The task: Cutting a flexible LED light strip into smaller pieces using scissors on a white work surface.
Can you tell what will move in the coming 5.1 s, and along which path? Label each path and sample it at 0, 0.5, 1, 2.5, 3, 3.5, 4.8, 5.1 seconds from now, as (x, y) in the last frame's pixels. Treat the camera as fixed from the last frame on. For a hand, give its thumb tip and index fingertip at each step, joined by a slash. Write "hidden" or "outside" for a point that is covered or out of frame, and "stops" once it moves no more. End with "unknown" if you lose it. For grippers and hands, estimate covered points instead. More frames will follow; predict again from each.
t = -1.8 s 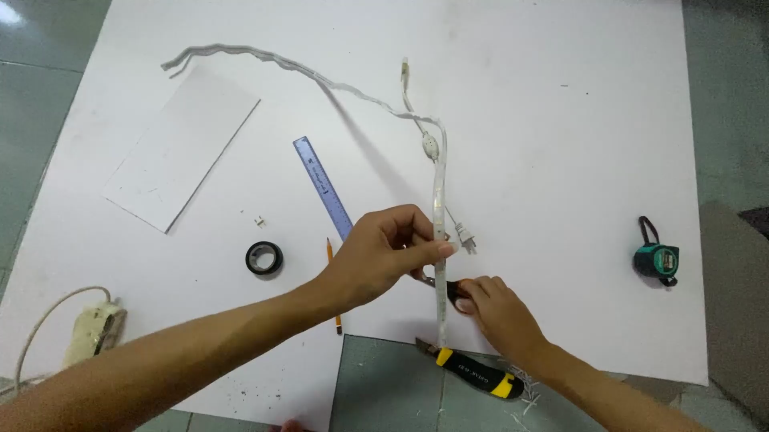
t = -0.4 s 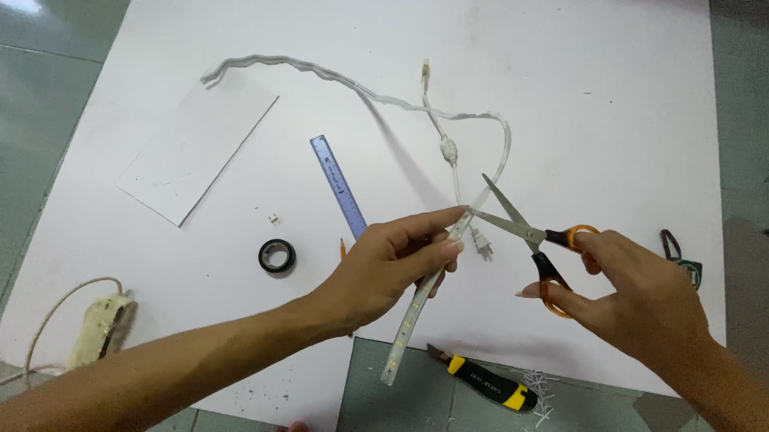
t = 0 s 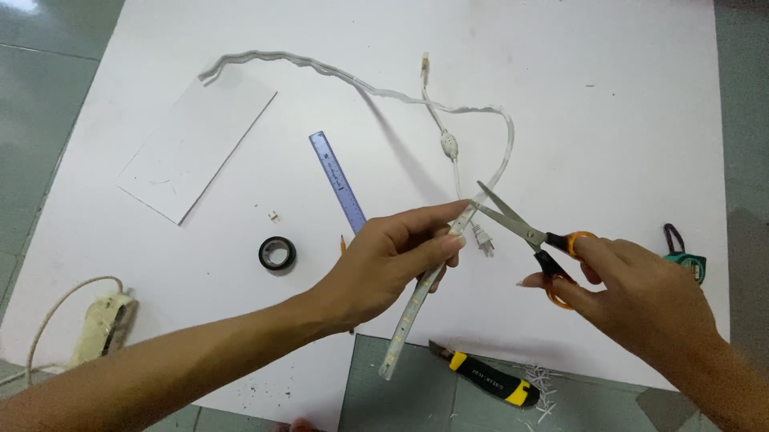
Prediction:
translucent white LED strip: (469, 110) (468, 105) (471, 129) (483, 188) (502, 186) (506, 211) (443, 231) (432, 240)
orange and black scissors: (537, 240) (562, 237) (556, 234) (564, 245) (547, 265) (568, 228) (505, 281) (494, 281)
left hand: (455, 243)/(471, 204) (446, 240)/(468, 206) (439, 239)/(474, 226) (428, 237)/(461, 253) (435, 316)/(485, 250) (442, 261)/(440, 265) (410, 208)/(414, 217) (402, 205)/(415, 211)
right hand: (534, 282)/(600, 279) (574, 272)/(572, 277) (563, 255)/(606, 234) (607, 280)/(611, 285) (554, 295)/(607, 273) (514, 283)/(542, 262) (514, 355)/(546, 312) (494, 347)/(527, 308)

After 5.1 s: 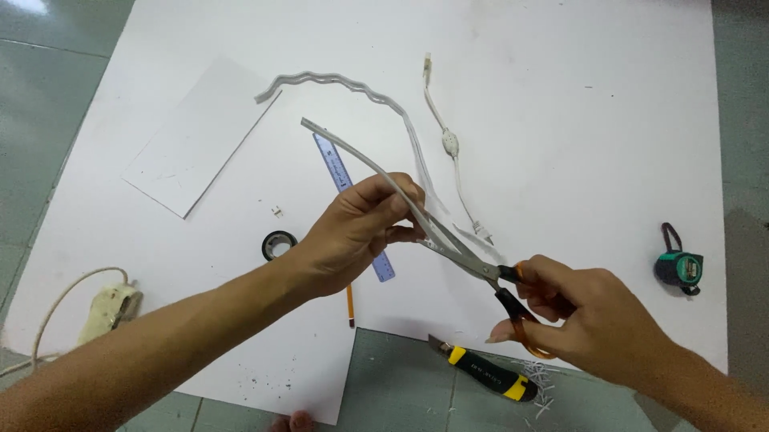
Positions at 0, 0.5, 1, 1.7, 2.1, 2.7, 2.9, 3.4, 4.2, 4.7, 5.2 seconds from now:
translucent white LED strip: (433, 230) (436, 221) (436, 217) (442, 212) (429, 223) (428, 224) (428, 222) (430, 223) (434, 222) (462, 236) (472, 291)
orange and black scissors: (493, 275) (490, 273) (487, 272) (491, 261) (492, 275) (482, 288) (483, 291) (482, 291) (495, 281) (538, 231) (539, 228)
left hand: (403, 197)/(416, 203) (409, 194)/(428, 192) (409, 190)/(421, 182) (413, 195)/(423, 187) (410, 227)/(415, 216) (404, 230)/(411, 220) (403, 225)/(407, 216) (408, 220)/(402, 213) (415, 218)/(398, 211) (415, 211)/(412, 207) (418, 210)/(436, 240)
right hand: (493, 339)/(526, 301) (489, 336)/(525, 307) (488, 329)/(517, 309) (478, 321)/(530, 304) (487, 337)/(524, 310) (476, 352)/(520, 336) (477, 353)/(524, 342) (501, 335)/(518, 339) (516, 318)/(524, 321) (532, 247)/(502, 285) (488, 264)/(503, 268)

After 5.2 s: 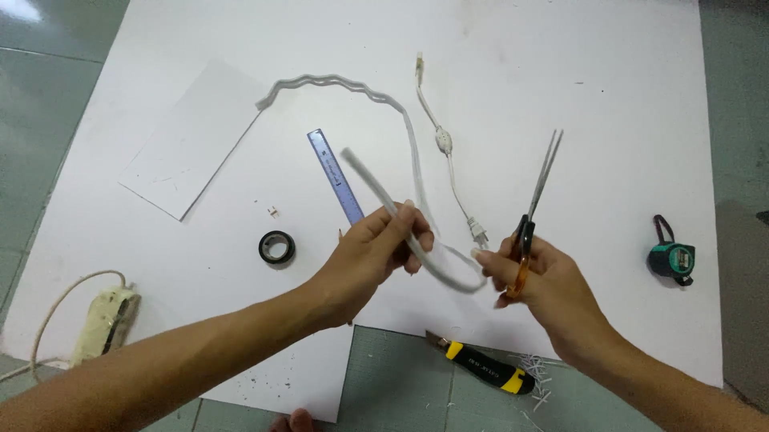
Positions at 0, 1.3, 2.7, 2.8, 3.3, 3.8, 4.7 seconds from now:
translucent white LED strip: (463, 283) (471, 183) (448, 190) (452, 202) (455, 213) (461, 218) (463, 225)
orange and black scissors: (529, 220) (517, 172) (532, 239) (504, 253) (491, 258) (495, 256) (495, 262)
left hand: (409, 205)/(427, 234) (386, 187)/(365, 156) (456, 176)/(445, 193) (457, 173)/(446, 188) (454, 182)/(430, 201) (459, 174)/(421, 195) (450, 172)/(406, 192)
right hand: (480, 256)/(494, 261) (455, 221)/(474, 199) (503, 285)/(515, 273) (478, 314)/(514, 293) (475, 309)/(520, 310) (481, 314)/(527, 309) (497, 304)/(518, 316)

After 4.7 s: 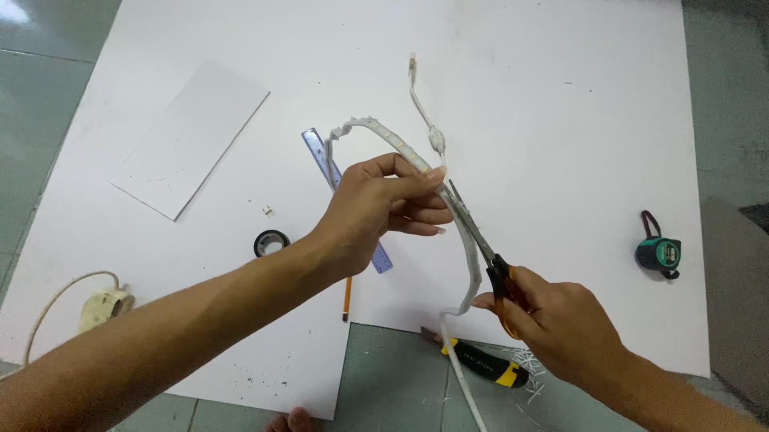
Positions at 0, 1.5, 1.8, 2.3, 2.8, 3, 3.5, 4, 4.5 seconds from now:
translucent white LED strip: (459, 222) (451, 234) (434, 240) (418, 241) (415, 237) (420, 247) (439, 244) (443, 225) (475, 182)
orange and black scissors: (490, 259) (490, 262) (483, 269) (504, 251) (636, 143) (622, 144) (590, 132) (482, 244) (480, 225)
left hand: (446, 170)/(403, 190) (439, 175)/(418, 191) (430, 175)/(438, 185) (426, 187)/(443, 192) (405, 236)/(421, 257) (416, 232)/(442, 247) (468, 215)/(484, 202) (468, 178)/(478, 153) (472, 182)/(481, 156)
right hand: (492, 300)/(512, 312) (484, 307)/(493, 323) (472, 323)/(514, 312) (491, 288)/(497, 307) (578, 157)/(578, 156) (551, 169)/(575, 171) (534, 177)/(529, 188) (462, 289)/(464, 299) (456, 264)/(462, 285)

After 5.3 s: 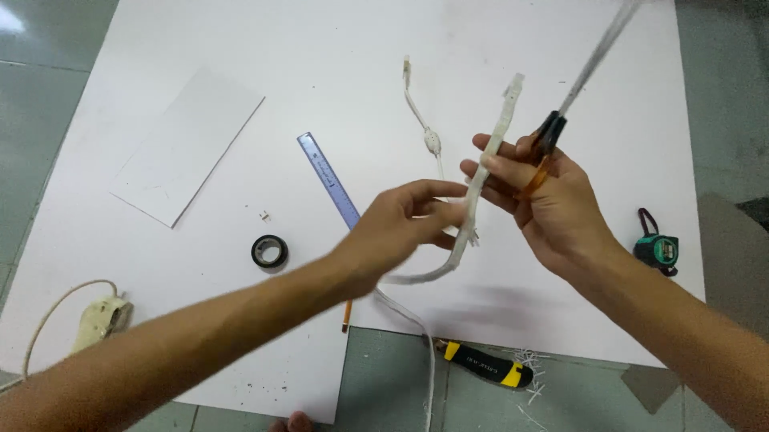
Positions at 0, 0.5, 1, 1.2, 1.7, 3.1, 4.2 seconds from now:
translucent white LED strip: (463, 238) (437, 237) (454, 224) (442, 227) (441, 230) (443, 238) (451, 239)
orange and black scissors: (559, 116) (496, 159) (475, 222) (468, 232) (471, 236) (479, 245) (500, 241)
left hand: (468, 204)/(472, 194) (445, 174)/(454, 190) (415, 152)/(414, 161) (389, 130)/(410, 159) (393, 134)/(403, 165) (405, 145)/(404, 176) (404, 144)/(414, 175)
right hand: (489, 160)/(517, 160) (466, 206)/(483, 199) (460, 268)/(517, 281) (457, 280)/(516, 284) (466, 286)/(519, 285) (497, 282)/(482, 281) (488, 287)/(521, 304)

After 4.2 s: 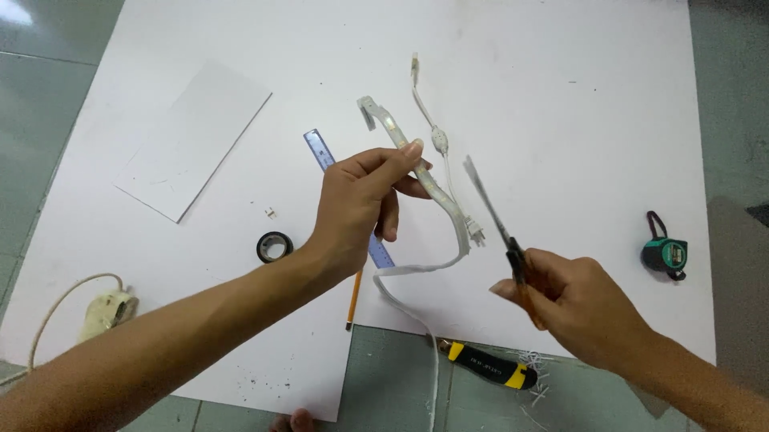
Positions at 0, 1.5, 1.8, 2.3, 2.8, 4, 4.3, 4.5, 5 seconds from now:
translucent white LED strip: (463, 240) (477, 234) (478, 237) (470, 244) (470, 246) (484, 240) (482, 236) (490, 240) (479, 275)
orange and black scissors: (509, 242) (513, 226) (503, 239) (499, 246) (497, 249) (514, 231) (530, 221) (547, 218) (595, 164)
left hand: (417, 143)/(425, 175) (424, 154)/(439, 167) (430, 157)/(443, 175) (432, 169)/(447, 180) (432, 170)/(446, 188) (421, 156)/(444, 168) (411, 150)/(436, 158) (432, 166)/(452, 187) (483, 236)/(498, 173)
right hand: (496, 289)/(530, 307) (504, 268)/(523, 288) (498, 289)/(542, 289) (509, 295)/(544, 295) (506, 300)/(543, 291) (513, 267)/(502, 282) (516, 270)/(520, 280) (527, 262)/(533, 282) (507, 230)/(520, 208)

